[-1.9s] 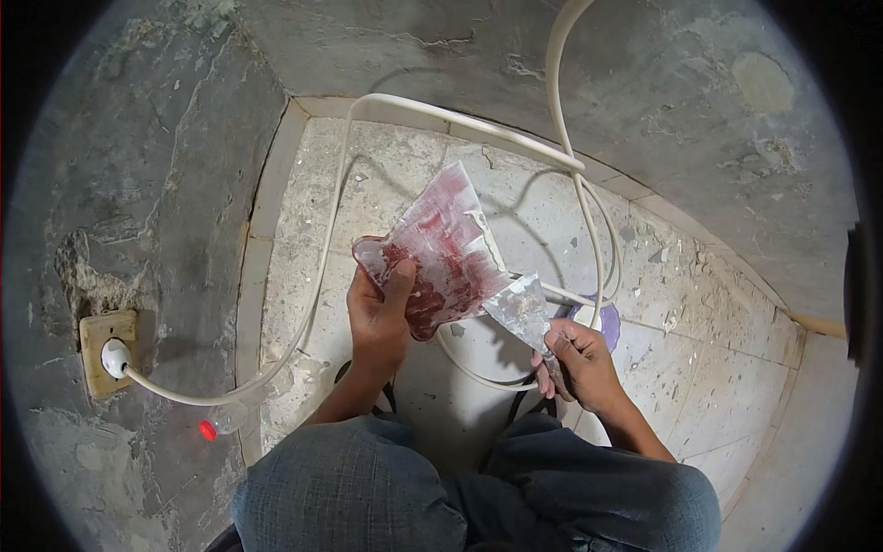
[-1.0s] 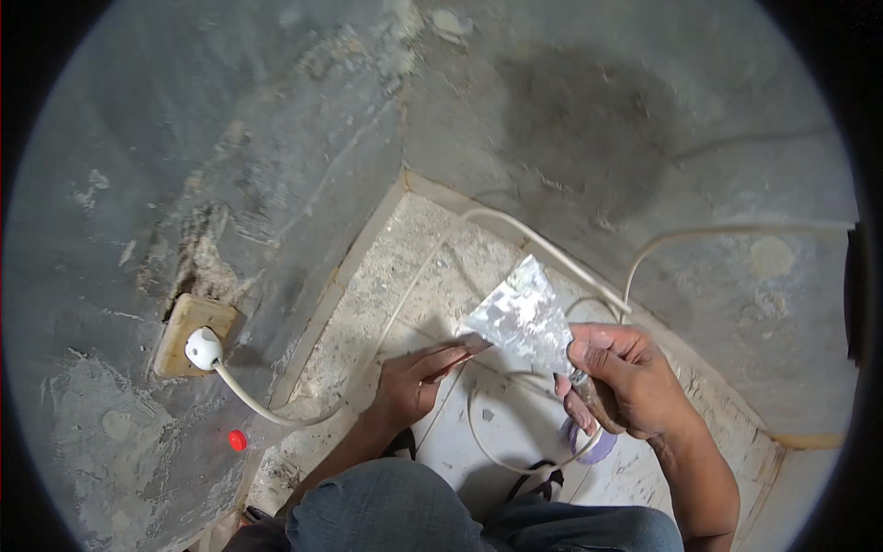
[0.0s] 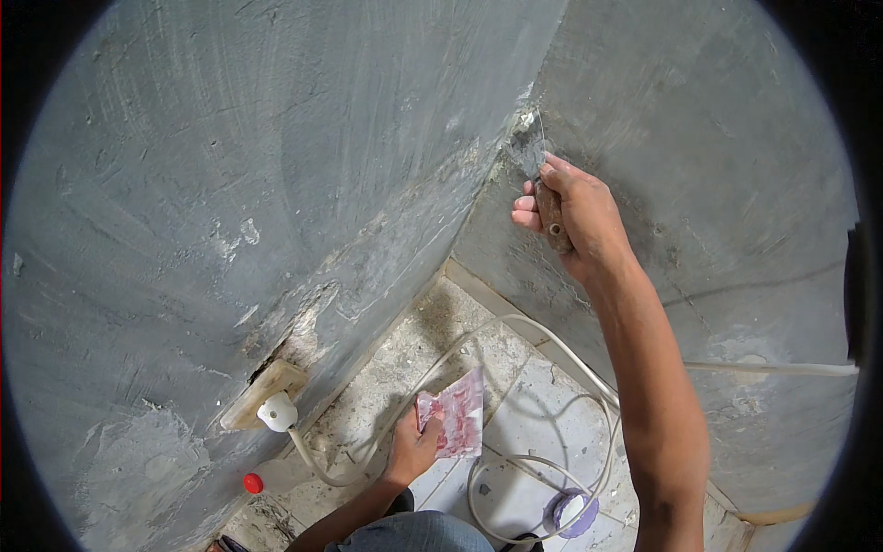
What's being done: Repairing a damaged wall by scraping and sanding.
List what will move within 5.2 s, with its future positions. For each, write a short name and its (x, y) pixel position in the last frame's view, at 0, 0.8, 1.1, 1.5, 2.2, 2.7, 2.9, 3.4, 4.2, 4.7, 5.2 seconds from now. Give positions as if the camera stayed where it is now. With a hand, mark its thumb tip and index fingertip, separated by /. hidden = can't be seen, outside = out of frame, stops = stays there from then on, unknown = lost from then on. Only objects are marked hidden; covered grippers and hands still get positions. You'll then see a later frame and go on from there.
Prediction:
metal putty knife with wooden handle: (538, 177) (530, 173) (521, 165) (482, 164) (525, 176) (494, 186) (522, 184) (510, 204) (477, 220) (503, 264) (469, 196)
wide red plastic scraper: (454, 417) (447, 415) (447, 416) (447, 419) (447, 421) (447, 422) (444, 421) (451, 423) (453, 427) (445, 419) (434, 418)
left hand: (440, 415)/(439, 410) (432, 413)/(432, 410) (433, 415)/(432, 410) (430, 416)/(431, 417) (430, 416)/(432, 412) (431, 417)/(432, 416) (430, 418)/(431, 417) (435, 420)/(435, 413) (438, 424)/(440, 421) (427, 411)/(427, 413) (421, 408)/(424, 408)
right hand: (548, 173)/(543, 161) (534, 156)/(527, 150) (520, 153)/(520, 147) (491, 141)/(495, 135) (530, 159)/(523, 155) (502, 169)/(497, 158) (528, 173)/(520, 161) (514, 201)/(506, 186) (497, 237)/(483, 209) (527, 272)/(499, 243) (461, 221)/(465, 195)

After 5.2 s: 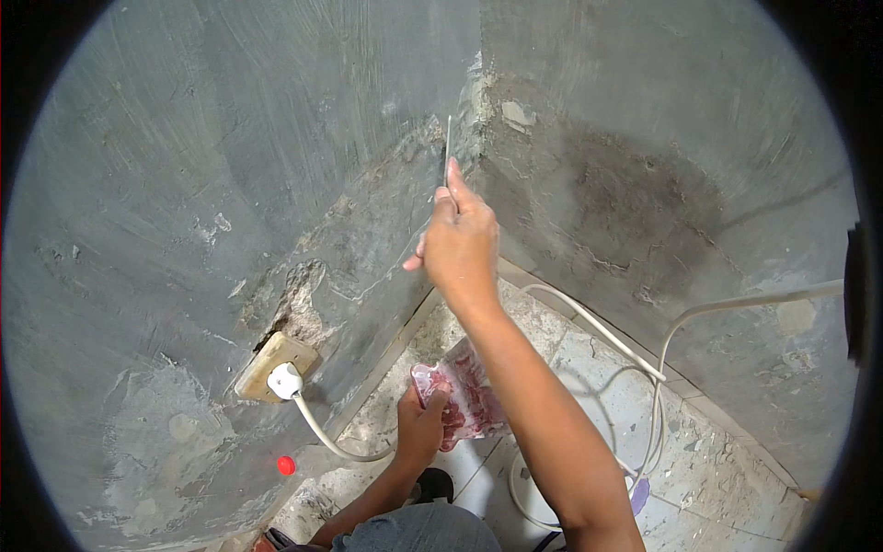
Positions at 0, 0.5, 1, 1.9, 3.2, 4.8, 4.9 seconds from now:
metal putty knife with wooden handle: (447, 172) (414, 191) (427, 195) (432, 205) (498, 166) (432, 298) (449, 248)
wide red plastic scraper: (458, 396) (447, 405) (461, 397) (467, 402) (462, 402) (454, 430) (452, 435)
left hand: (444, 386)/(448, 387) (436, 384)/(440, 383) (442, 392)/(444, 394) (450, 395)/(452, 399) (444, 394)/(449, 393) (440, 425)/(442, 429) (436, 432)/(437, 435)
right hand: (441, 196)/(446, 172) (424, 227)/(436, 193) (448, 216)/(444, 188) (461, 213)/(450, 181) (505, 189)/(502, 175) (425, 304)/(413, 287) (453, 276)/(442, 250)

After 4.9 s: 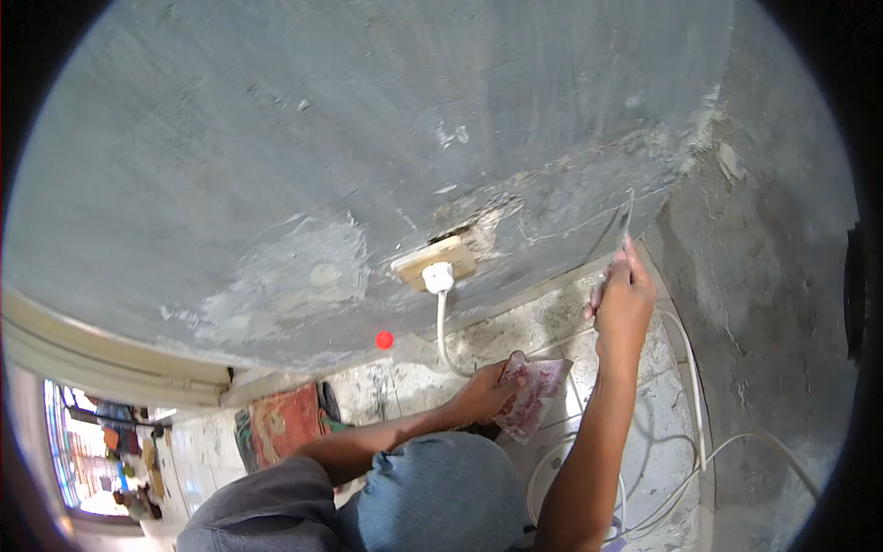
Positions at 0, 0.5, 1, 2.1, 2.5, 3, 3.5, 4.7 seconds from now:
metal putty knife with wooden handle: (625, 241) (635, 263) (632, 342) (472, 411) (568, 396) (616, 419) outside outside
wide red plastic scraper: (531, 393) (495, 402) (509, 412) (484, 470) (488, 456) (504, 422) (501, 450) (510, 470)
left hand: (522, 383)/(520, 386) (478, 393)/(476, 391) (500, 401)/(501, 401) (484, 455)/(488, 453) (481, 441)/(483, 441) (491, 406)/(500, 394) (494, 431)/(503, 422) (508, 451)/(514, 446)
right hand: (617, 267)/(618, 239) (642, 278)/(637, 250) (638, 358)/(641, 326) (486, 433)/(473, 411) (576, 404)/(577, 382) (673, 474)/(673, 466) outside outside

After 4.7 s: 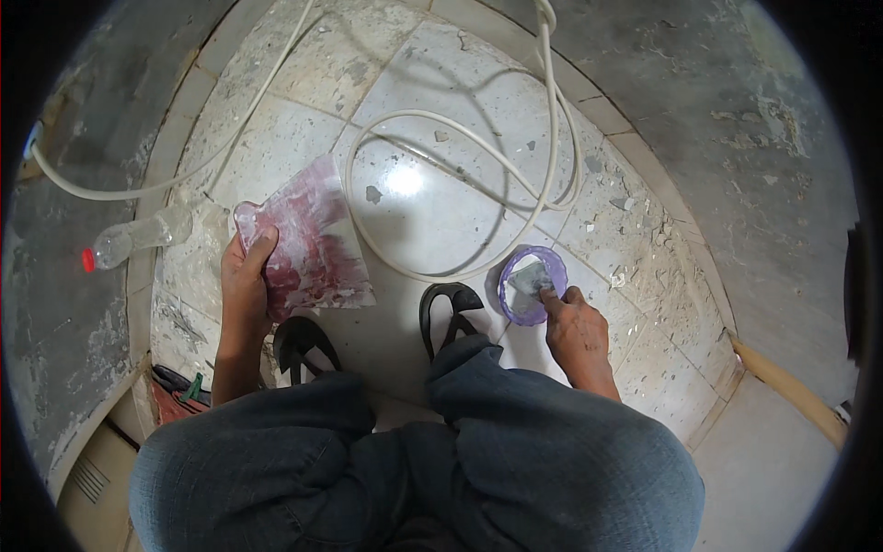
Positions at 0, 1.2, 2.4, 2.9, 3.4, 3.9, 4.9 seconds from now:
metal putty knife with wooden handle: (535, 283) (548, 305) outside (249, 24) (236, 20) (202, 2) (216, 23)
wide red plastic scraper: (306, 246) (308, 238) (301, 240) (272, 269) (280, 267) (278, 265) (285, 272)
left hand: (270, 224)/(282, 216) (272, 226)/(281, 226) (267, 231)/(275, 226) (243, 263)/(248, 263) (250, 261)/(254, 265) (249, 261)/(254, 265) (252, 268)/(260, 269)
right hand: (558, 316)/(547, 300) (568, 321)/(557, 313) outside/(241, 2) (261, 13)/(258, 16) (248, 11)/(243, 20) outside (227, 13)/(226, 22)

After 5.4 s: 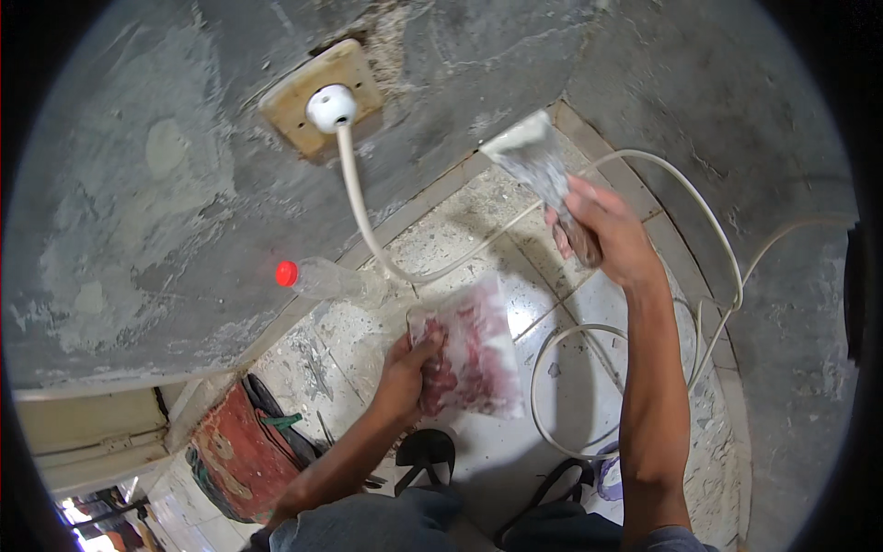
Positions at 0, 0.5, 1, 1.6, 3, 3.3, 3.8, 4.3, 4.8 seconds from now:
metal putty knife with wooden handle: (545, 179) (580, 295) (632, 275) (578, 317) (533, 159) (513, 143) (467, 164) (519, 136) (523, 139)
wide red plastic scraper: (466, 351) (507, 306) (498, 277) (498, 276) (451, 348) (441, 356) (435, 359) stops
left hand: (436, 334)/(439, 340) (470, 274)/(482, 270) (463, 257)/(472, 253) (477, 293)/(482, 278) (433, 346)/(436, 340) (422, 348)/(427, 349) (416, 351)/(422, 353) (410, 355)/(415, 357) (410, 356)/(415, 359)
right hand: (571, 197)/(545, 191) (617, 314)/(586, 295) (642, 315)/(621, 297) (601, 326)/(578, 320) (541, 164)/(532, 159) (519, 147)/(515, 140) (480, 144)/(466, 141) (522, 146)/(519, 138) (528, 150)/(524, 143)

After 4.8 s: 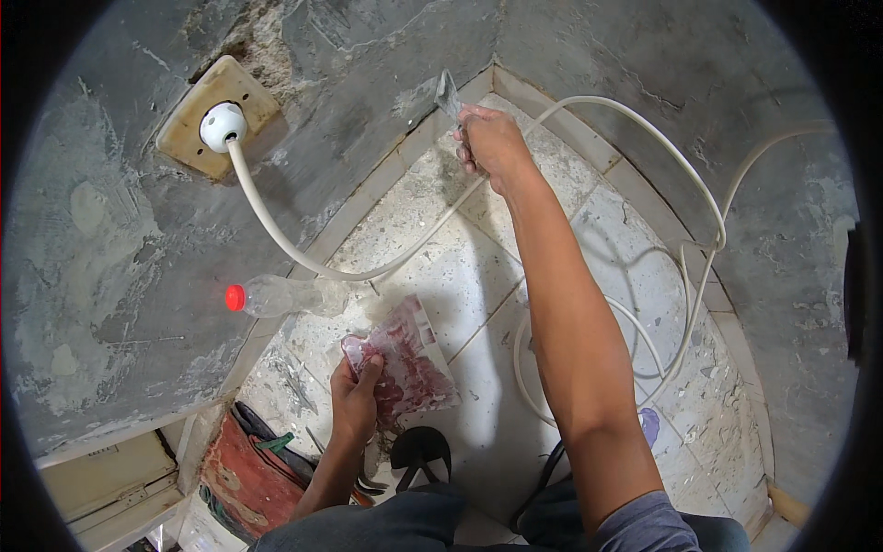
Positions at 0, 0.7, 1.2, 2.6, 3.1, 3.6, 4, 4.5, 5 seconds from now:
metal putty knife with wooden handle: (453, 110) (433, 138) (383, 118) (430, 146) (430, 151) (356, 148) (423, 147) (402, 149) (419, 148)
right hand: (459, 120)/(456, 114) (441, 137)/(433, 138) (378, 110)/(374, 105) (446, 148)/(438, 150) (442, 147)/(436, 147) (362, 122)/(358, 123) (427, 156)/(420, 154) (419, 158)/(413, 158) (427, 169)/(421, 158)

